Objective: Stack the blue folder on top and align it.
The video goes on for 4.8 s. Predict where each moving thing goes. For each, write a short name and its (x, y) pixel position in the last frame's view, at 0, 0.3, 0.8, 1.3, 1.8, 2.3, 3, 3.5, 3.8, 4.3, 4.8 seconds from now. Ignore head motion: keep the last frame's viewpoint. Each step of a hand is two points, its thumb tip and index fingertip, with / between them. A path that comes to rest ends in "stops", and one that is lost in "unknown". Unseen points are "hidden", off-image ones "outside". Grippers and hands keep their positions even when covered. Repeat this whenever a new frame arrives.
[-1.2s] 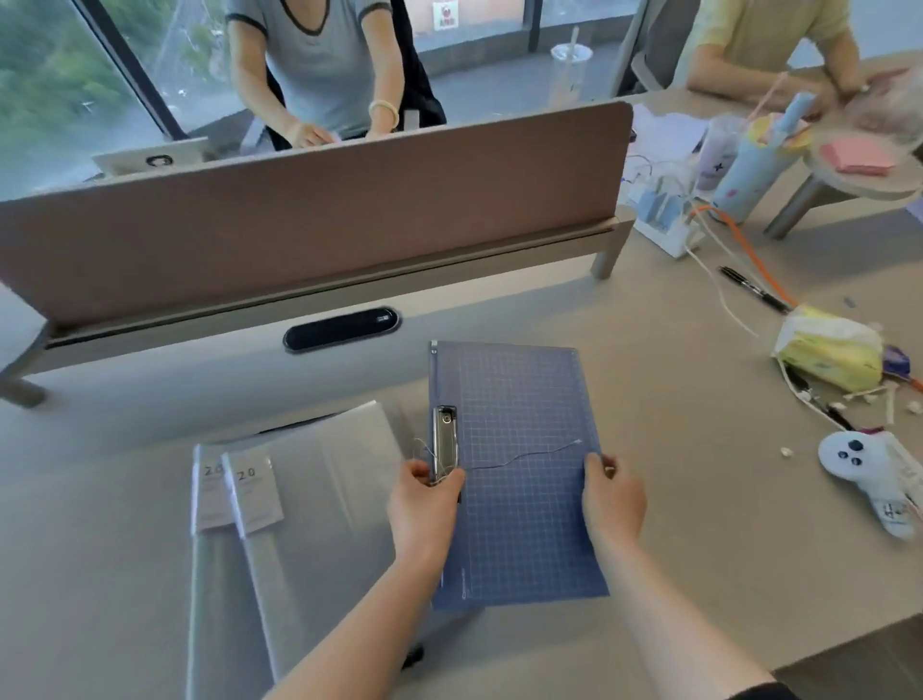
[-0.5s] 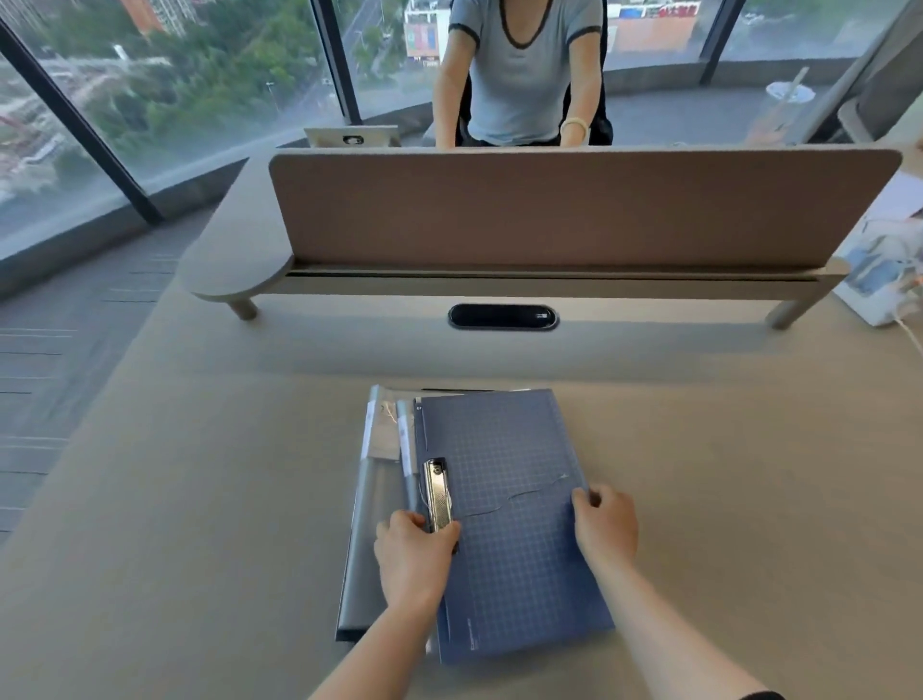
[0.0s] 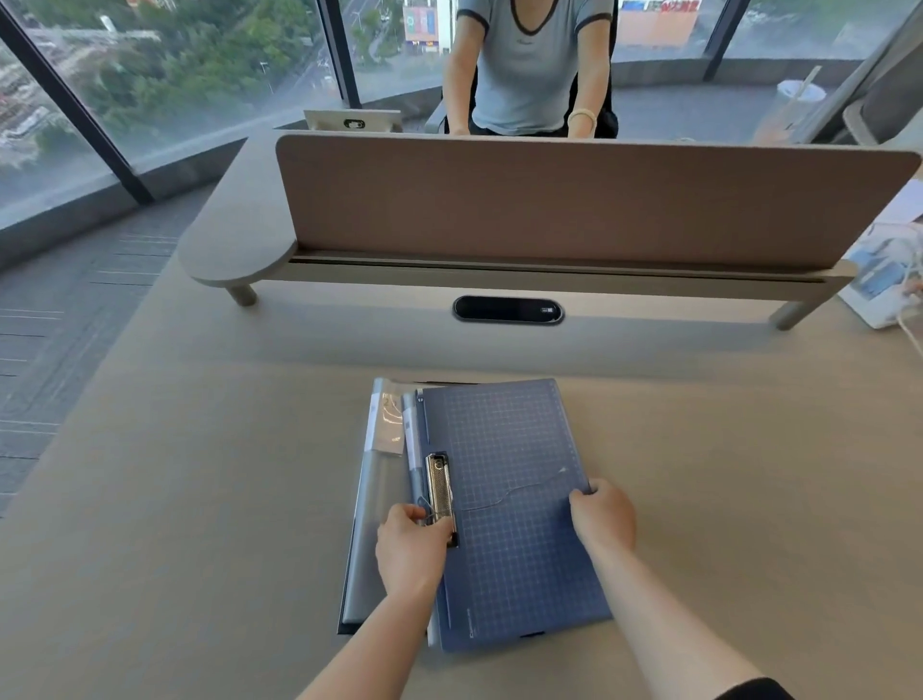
blue grid clipboard folder: (509, 507) (513, 512) (463, 493) (441, 500) (445, 501) (453, 499) (350, 487) (213, 440) (194, 429) stops
translucent plastic folder with label: (415, 476) (417, 478) (380, 419) (379, 428) (379, 436) (378, 445) (273, 429) (209, 395) stops
translucent plastic folder with label: (376, 494) (376, 494) hidden hidden hidden (361, 454) (244, 436) (138, 389) (133, 382) stops
black folder: (350, 628) (350, 628) (350, 628) (350, 628) (350, 628) (478, 636) (407, 625) (244, 564) (213, 543) (204, 546) (203, 545)
left hand: (447, 520)/(426, 512) (452, 506)/(408, 500) (402, 490)/(385, 485) (372, 501)/(365, 506) (377, 499)/(377, 509) (394, 492)/(383, 504) (279, 492)/(276, 503) (150, 435)/(146, 451) (129, 417)/(135, 439) (131, 427)/(132, 439) (128, 422)/(124, 416)
right hand: (581, 495)/(573, 503) (580, 506)/(569, 500) (534, 484)/(527, 477) (498, 494)/(526, 484) (505, 499)/(520, 515) (508, 493)/(525, 506) (415, 465)/(428, 464) (278, 426)/(293, 429) (256, 419)/(274, 425) (249, 424)/(281, 431) (250, 426)/(289, 429)

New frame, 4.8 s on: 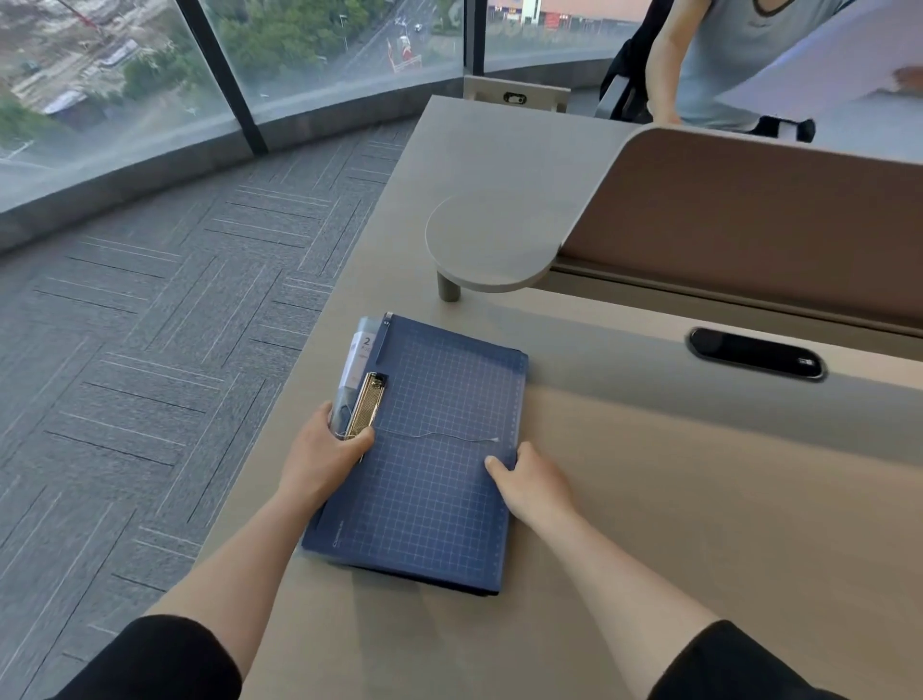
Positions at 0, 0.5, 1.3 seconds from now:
translucent plastic folder with label: (356, 375) (354, 356) hidden
left hand: (371, 431)/(364, 422) (353, 423)/(352, 432) (362, 427)/(359, 443)

